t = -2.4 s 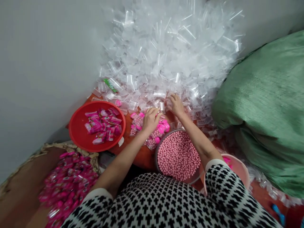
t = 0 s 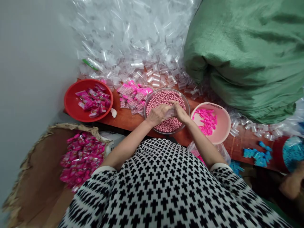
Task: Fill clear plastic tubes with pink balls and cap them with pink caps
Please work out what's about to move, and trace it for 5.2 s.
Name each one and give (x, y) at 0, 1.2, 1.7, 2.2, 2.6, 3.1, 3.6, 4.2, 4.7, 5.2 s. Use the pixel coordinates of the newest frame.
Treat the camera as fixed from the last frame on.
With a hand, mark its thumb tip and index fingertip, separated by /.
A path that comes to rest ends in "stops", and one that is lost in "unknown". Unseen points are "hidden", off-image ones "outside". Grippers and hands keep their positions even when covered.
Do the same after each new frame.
bunch of clear plastic tubes: (170, 113) (169, 116) (168, 114) (167, 113) (166, 112) (167, 111) (167, 111) (171, 115) (170, 116) (173, 119)
left hand: (171, 115)/(171, 108) (164, 113)/(167, 99) (163, 103)/(160, 101) (167, 105)/(168, 102) (163, 115)/(165, 112) (166, 115)/(165, 114) (168, 114)/(165, 112) (172, 118)/(171, 114) (171, 116)/(168, 112) (176, 119)/(174, 116)
right hand: (174, 102)/(166, 102) (168, 123)/(163, 109) (174, 109)/(174, 107) unknown

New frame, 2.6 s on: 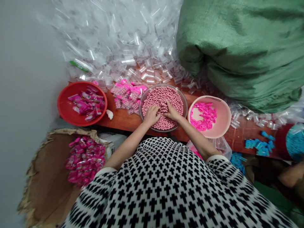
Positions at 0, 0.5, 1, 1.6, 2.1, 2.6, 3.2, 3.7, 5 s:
bunch of clear plastic tubes: (162, 109) (163, 107) (163, 108) (167, 113) (166, 113) (169, 116) (183, 117) (181, 116) (168, 108)
handful of pink caps: hidden hidden hidden hidden hidden hidden (200, 113) (184, 118) (170, 105)
left hand: (159, 113)/(161, 110) (162, 112)/(161, 112) (164, 111)/(161, 109) (168, 116)/(166, 111) (166, 113)/(164, 109) (172, 116)/(170, 112) (188, 118)/(186, 114) (185, 115)/(183, 111) (164, 107)/(165, 103)
right hand: (164, 114)/(164, 99) (166, 112)/(163, 101) (168, 111)/(164, 103) (167, 117)/(166, 111) (168, 114)/(168, 114) unknown

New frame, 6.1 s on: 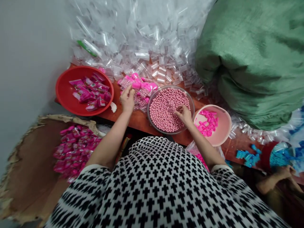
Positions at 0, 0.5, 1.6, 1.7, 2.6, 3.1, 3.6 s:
clear tubes of pink balls: (174, 110) (177, 112) (180, 117) (178, 116) (181, 116) (186, 122) (183, 123)
handful of pink caps: hidden hidden hidden hidden (199, 120) (192, 121) (186, 121)
left hand: (135, 90)/(132, 86) (175, 114)/(176, 108) (179, 116)/(178, 111) (178, 115)/(176, 110) (178, 107)/(183, 111) (187, 123)/(186, 117) (184, 123)/(183, 119)
right hand: (175, 111)/(178, 108) (179, 115)/(180, 109) (184, 119)/(183, 117) (183, 117)/(182, 116) (198, 122)/(199, 119) (192, 124)/(190, 117) (186, 125)/(183, 119)

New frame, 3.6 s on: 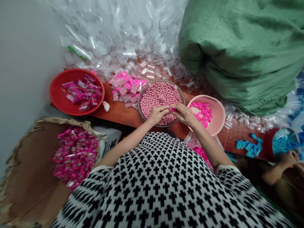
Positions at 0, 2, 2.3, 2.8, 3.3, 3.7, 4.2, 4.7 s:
clear tubes of pink balls: hidden (162, 102) (166, 105) (160, 101) (165, 106) (165, 104) (168, 108) (169, 112)
handful of pink caps: hidden hidden hidden hidden hidden (193, 104) (171, 106) (172, 111)
left hand: (170, 111)/(171, 108) (161, 102)/(162, 100) (166, 105)/(167, 103) (163, 102)/(162, 97) (168, 105)/(166, 102) (166, 102)/(167, 100) (168, 109)/(170, 106) (170, 112)/(172, 110)
right hand: (172, 113)/(169, 108) (161, 105)/(162, 99) (166, 110)/(168, 105) (171, 113)/(172, 110) (190, 108)/(191, 108) (191, 106)/(192, 102) (171, 109)/(170, 106) (171, 114)/(171, 114)

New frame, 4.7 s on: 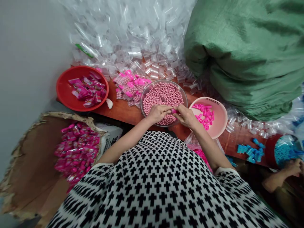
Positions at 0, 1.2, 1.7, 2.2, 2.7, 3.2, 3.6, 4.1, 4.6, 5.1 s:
clear tubes of pink balls: (171, 112) (159, 109) (130, 84) hidden hidden hidden hidden hidden hidden hidden
handful of pink caps: (174, 111) (161, 106) (130, 79) hidden hidden hidden hidden hidden hidden hidden
clear tubes of pink balls: hidden hidden hidden (165, 101) (168, 107) (165, 109) (173, 111) (174, 106) (168, 106) (168, 109)
handful of pink caps: hidden hidden hidden hidden hidden hidden (199, 112) (177, 109) (171, 103) (169, 106)
left hand: (172, 112)/(174, 110) (158, 106)/(161, 105) (136, 84)/(134, 78) (165, 102)/(166, 99) (167, 107)/(167, 104) (170, 109)/(167, 105) (177, 111)/(176, 108) (176, 105)/(175, 102) (167, 107)/(169, 103) (168, 108)/(168, 105)
right hand: (173, 114)/(173, 114) (159, 102)/(157, 106) (162, 97)/(163, 96) (166, 104)/(167, 98) (167, 109)/(168, 109) (199, 115)/(200, 115) (198, 112)/(199, 109) (177, 108)/(177, 103) (170, 106)/(170, 102) (168, 109)/(169, 107)

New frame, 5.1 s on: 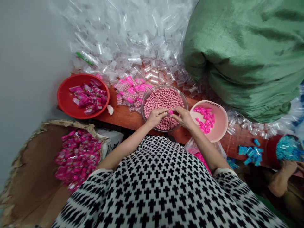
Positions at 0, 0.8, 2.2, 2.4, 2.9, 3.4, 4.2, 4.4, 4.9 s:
clear tubes of pink balls: (170, 115) (164, 111) hidden hidden hidden hidden hidden hidden hidden
handful of pink caps: (171, 112) (166, 108) hidden hidden hidden hidden hidden hidden hidden
bunch of clear plastic tubes: hidden hidden (170, 76) (173, 80) (171, 85) (173, 105) (170, 99) (168, 96) (165, 95)
left hand: (170, 114)/(170, 111) (162, 109)/(164, 107) (159, 79)/(155, 79) (158, 78)/(156, 77) (167, 90)/(165, 84) (172, 109)/(173, 106) (176, 103)/(171, 97) (175, 100)/(171, 93) (170, 90)/(167, 89)
right hand: (170, 116)/(170, 113) (165, 104)/(164, 107) (170, 75)/(171, 74) (172, 81)/(174, 78) (173, 89)/(177, 83) (176, 100)/(173, 102) (187, 93)/(185, 97) (191, 96)/(195, 96) (182, 98)/(185, 87)

